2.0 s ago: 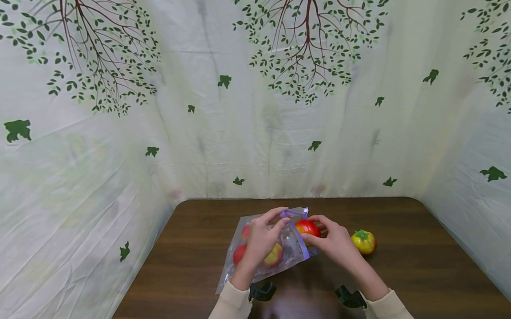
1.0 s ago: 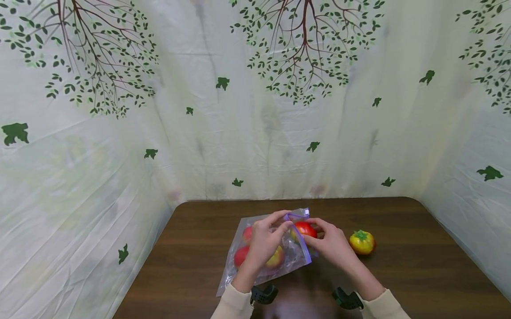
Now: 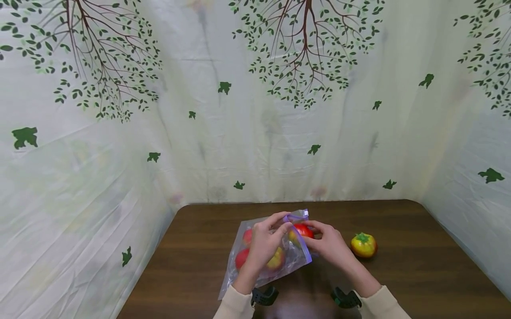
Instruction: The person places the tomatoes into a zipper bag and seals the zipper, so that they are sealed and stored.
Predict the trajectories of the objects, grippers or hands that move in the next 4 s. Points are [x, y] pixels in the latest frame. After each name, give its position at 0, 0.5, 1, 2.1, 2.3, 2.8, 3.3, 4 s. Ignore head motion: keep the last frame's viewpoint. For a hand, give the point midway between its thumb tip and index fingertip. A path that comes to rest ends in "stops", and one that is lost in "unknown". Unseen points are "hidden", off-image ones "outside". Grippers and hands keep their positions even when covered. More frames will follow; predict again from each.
right hand: [293, 230] [290, 228] [287, 228] [280, 231] [284, 231] [294, 228] [306, 227] [322, 229]

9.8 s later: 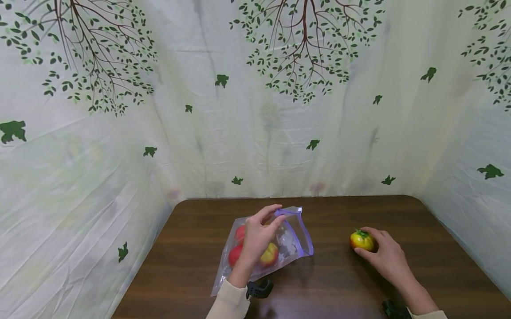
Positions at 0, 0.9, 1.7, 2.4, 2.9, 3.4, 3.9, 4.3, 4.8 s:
yellow-red tomato with green stem: [363, 241] [364, 237] [365, 235] [360, 226] [354, 222] [345, 216] [336, 213] [331, 215] [329, 215]
right hand: [350, 239] [352, 235] [352, 232] [348, 224] [342, 220] [333, 215] [325, 211] [320, 213] [317, 213]

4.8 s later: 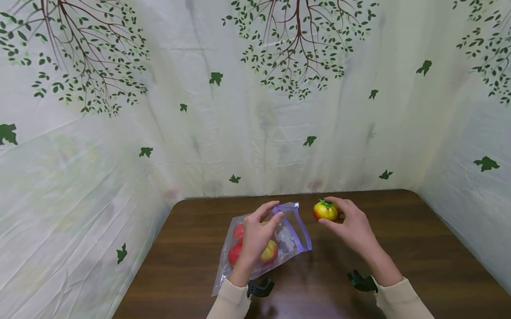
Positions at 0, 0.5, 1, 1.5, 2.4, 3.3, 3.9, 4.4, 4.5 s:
yellow-red tomato with green stem: [326, 212] [320, 214] [315, 217] [308, 222] [298, 230] [283, 239] [270, 252] hidden hidden
right hand: [314, 210] [309, 212] [304, 215] [297, 220] [288, 226] [277, 234] [269, 244] stops

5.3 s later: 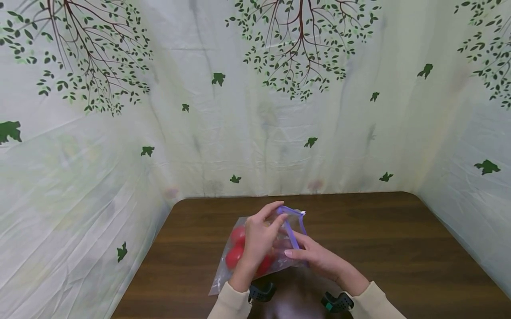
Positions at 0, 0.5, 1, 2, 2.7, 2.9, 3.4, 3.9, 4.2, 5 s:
clear zipper bag with purple seal: [259, 247] [262, 249] [264, 251] [270, 254] [270, 257] stops
left hand: [278, 209] [278, 209] [284, 213] [297, 224] [304, 235] [302, 236] [302, 238] [295, 225] [294, 220] [296, 212]
right hand: [272, 238] [285, 231] [306, 218] [304, 217] [303, 220] stops

